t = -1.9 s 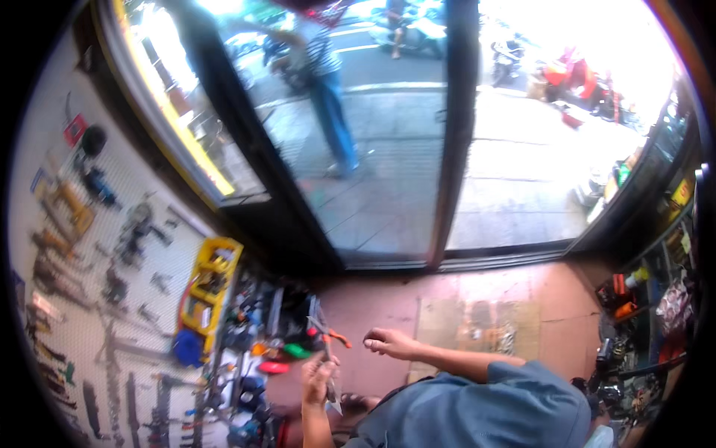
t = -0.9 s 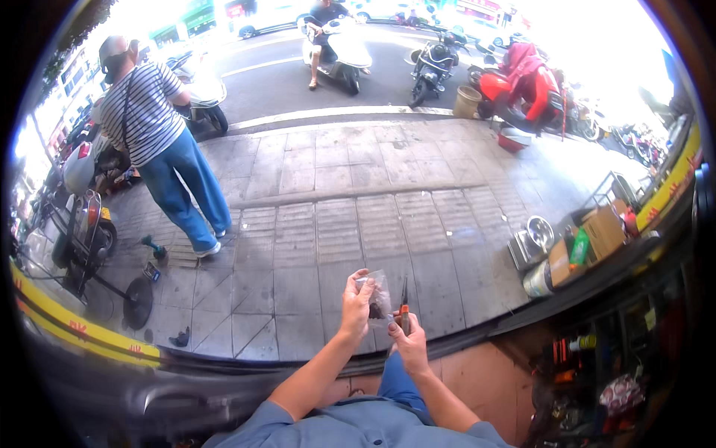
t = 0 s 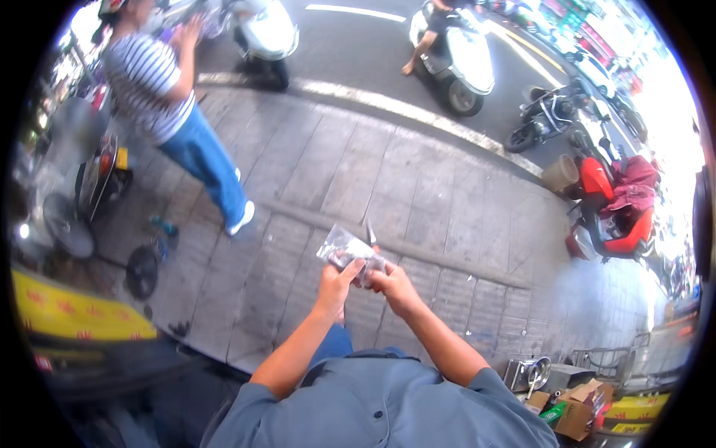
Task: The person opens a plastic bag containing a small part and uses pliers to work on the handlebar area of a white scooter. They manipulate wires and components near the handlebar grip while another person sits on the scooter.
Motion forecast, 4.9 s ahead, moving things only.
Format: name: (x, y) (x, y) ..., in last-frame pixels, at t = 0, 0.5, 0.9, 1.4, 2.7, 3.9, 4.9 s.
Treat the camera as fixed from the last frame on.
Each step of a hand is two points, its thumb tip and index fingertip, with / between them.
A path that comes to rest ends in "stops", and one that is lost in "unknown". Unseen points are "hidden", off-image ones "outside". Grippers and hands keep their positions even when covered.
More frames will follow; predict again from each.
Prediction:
orange-handled needle-nose pliers: (374, 243) (418, 160) (487, 109) (516, 101) hidden (590, 132) (594, 130)
small clear plastic bag: (349, 252) (400, 158) (426, 90) (495, 83) (563, 111) (584, 122) (589, 127)
small black switch part: (356, 263) (395, 161) (428, 95) (497, 85) hidden (585, 125) hidden
left hand: (359, 259)/(360, 257) (411, 159)/(407, 157) (432, 90)/(428, 92) (499, 84)/(497, 85) (569, 109)/(568, 109) (584, 120)/(584, 124) (590, 126)/(588, 127)
right hand: (367, 271)/(365, 271) (410, 170)/(410, 172) (483, 109)/(481, 116) (509, 95)/(509, 101) (564, 121)/(565, 122) (588, 127)/(586, 129) (592, 128)/(591, 129)

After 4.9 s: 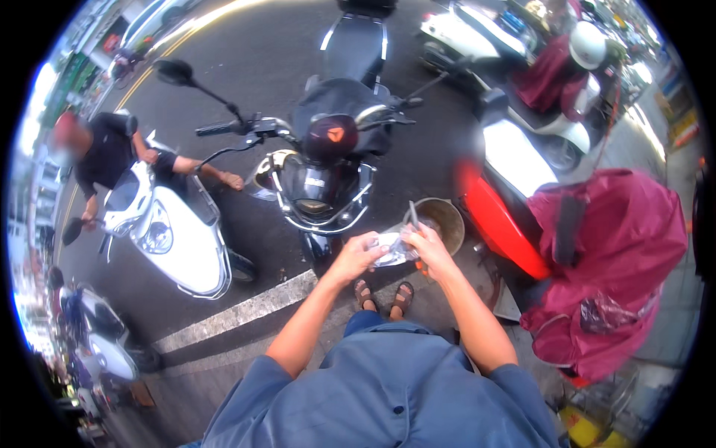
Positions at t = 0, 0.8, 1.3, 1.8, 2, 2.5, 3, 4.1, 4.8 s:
orange-handled needle-nose pliers: (417, 230) (388, 248) (379, 248) (407, 259) (422, 257) (468, 256) (480, 262) (480, 278) (450, 283)
small clear plastic bag: (393, 248) (378, 274) (357, 260) (381, 259) (398, 259) (422, 251) (437, 259) (435, 237) (414, 250)
small black switch part: hidden hidden hidden (386, 259) (409, 254) (444, 247) (459, 255) (463, 269) (434, 281)
left hand: (390, 249)/(388, 251) (374, 254)/(374, 268) (345, 242)/(354, 252) (365, 250)/(368, 257) (387, 249)/(386, 260) (408, 247)/(405, 256) (424, 269)/(424, 263) (423, 240)/(422, 248) (404, 268)/(415, 268)
right hand: (406, 235)/(405, 233) (378, 255)/(378, 256) (365, 261)/(366, 252) (390, 269)/(396, 253) (405, 266)/(408, 256) (458, 245)/(460, 244) (468, 254)/(470, 251) (470, 275)/(473, 273) (437, 287)/(441, 284)

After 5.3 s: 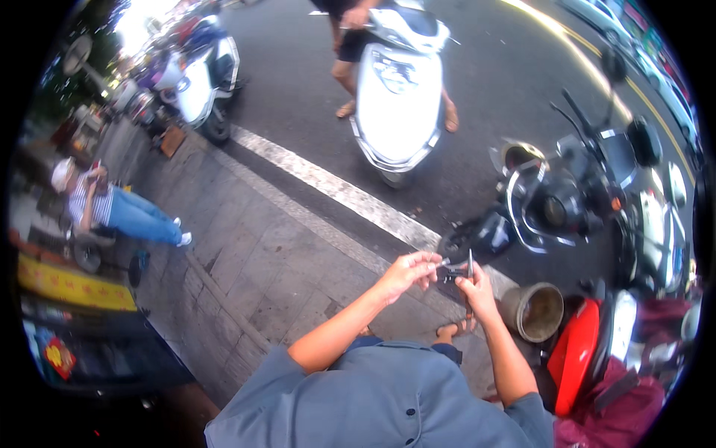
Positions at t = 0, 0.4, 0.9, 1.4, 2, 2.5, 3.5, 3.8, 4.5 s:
orange-handled needle-nose pliers: (470, 276) (290, 247) (196, 195) (188, 161) (184, 141) (168, 118) (176, 94) (179, 87) (175, 81)
small black switch part: (450, 273) (273, 248) (174, 241) (150, 209) (142, 175) (138, 132) hidden hidden hidden
left hand: (434, 265)/(439, 261) (251, 246)/(259, 241) (164, 244)/(166, 244) (144, 208)/(145, 207) (139, 171)/(141, 171) (138, 129)/(139, 128) (161, 123)/(163, 124) (175, 95)/(175, 96) (168, 71)/(169, 71)
right hand: (457, 281)/(460, 274) (285, 251)/(282, 247) (193, 199)/(194, 200) (255, 169)/(255, 170) (182, 143)/(187, 142) (165, 121)/(167, 123) (173, 95)/(175, 97) (176, 89)/(178, 90) (173, 85)/(177, 83)

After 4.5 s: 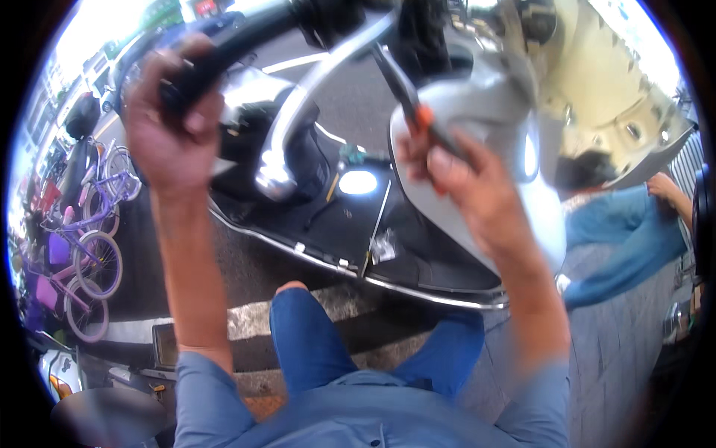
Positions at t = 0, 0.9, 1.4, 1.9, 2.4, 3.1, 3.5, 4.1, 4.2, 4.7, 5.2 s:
orange-handled needle-nose pliers: (421, 112) (423, 65) (441, 84) (434, 82) (453, 89) (425, 37) (426, 34) (444, 51) stops
left hand: (153, 69)/(176, 63) (165, 88)/(151, 46) (149, 51)/(190, 24) (143, 68)/(171, 46) (152, 61)/(173, 42) (364, 95)/(360, 52) (411, 44)/(394, 25) (408, 48)/(398, 26) (410, 47)/(399, 26) (418, 46)/(417, 26) (414, 47)/(416, 28)
right hand: (438, 158)/(414, 140) (439, 79)/(418, 80) (449, 95)/(445, 85) (401, 41)/(414, 66) (416, 40)/(421, 70) (440, 58)/(438, 61) (441, 47)/(440, 51) (466, 54)/(449, 71) (473, 62)/(447, 74) stops

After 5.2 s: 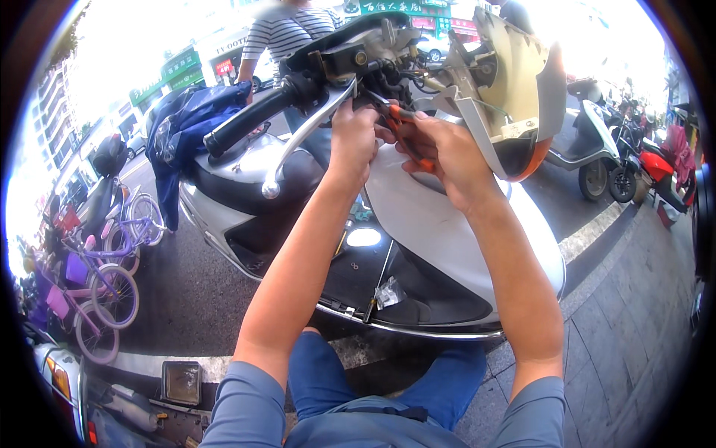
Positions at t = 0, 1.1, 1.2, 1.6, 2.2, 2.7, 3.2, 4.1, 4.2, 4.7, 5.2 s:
orange-handled needle-nose pliers: (396, 113) (388, 117) (388, 117) (387, 118) (391, 120) (391, 119) (394, 116) (389, 113) (388, 115) (393, 115) (439, 185)
left hand: (378, 110)/(381, 95) (368, 112)/(372, 94) (366, 111)/(368, 93) (364, 110)/(371, 92) (366, 107)/(370, 87) (365, 106)/(375, 96) (360, 93)/(378, 95) (344, 70)/(347, 70) (343, 68)/(346, 67) (351, 71)/(358, 73) (342, 76)/(347, 74)
right hand: (419, 115)/(401, 127) (409, 125)/(397, 133) (407, 126)/(395, 131) (404, 124)/(382, 130) (411, 121)/(391, 134) (412, 118)/(392, 135) (407, 110)/(397, 137) (388, 123)/(387, 130) (391, 124)/(387, 134) (395, 127)/(394, 148) (444, 201)/(443, 213)

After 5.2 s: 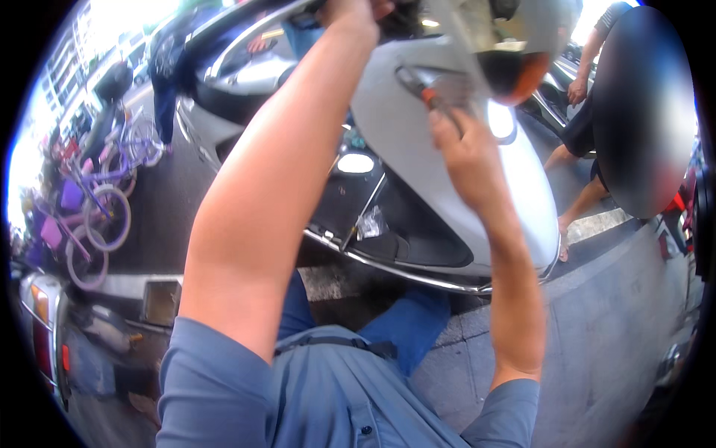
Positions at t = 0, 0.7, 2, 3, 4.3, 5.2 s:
orange-handled needle-nose pliers: (430, 97) (470, 344) hidden hidden hidden hidden
small black switch part: hidden (335, 88) (275, 59) (311, 46) hidden hidden
left hand: outside (358, 25)/(368, 25) (254, 44)/(271, 41) (293, 23)/(305, 16) (289, 28)/(295, 25) (281, 22)/(286, 16)
right hand: (431, 113)/(431, 132) (467, 358)/(459, 357) (321, 70)/(332, 66) (365, 34)/(371, 39) (327, 22)/(338, 18) (355, 1)/outside

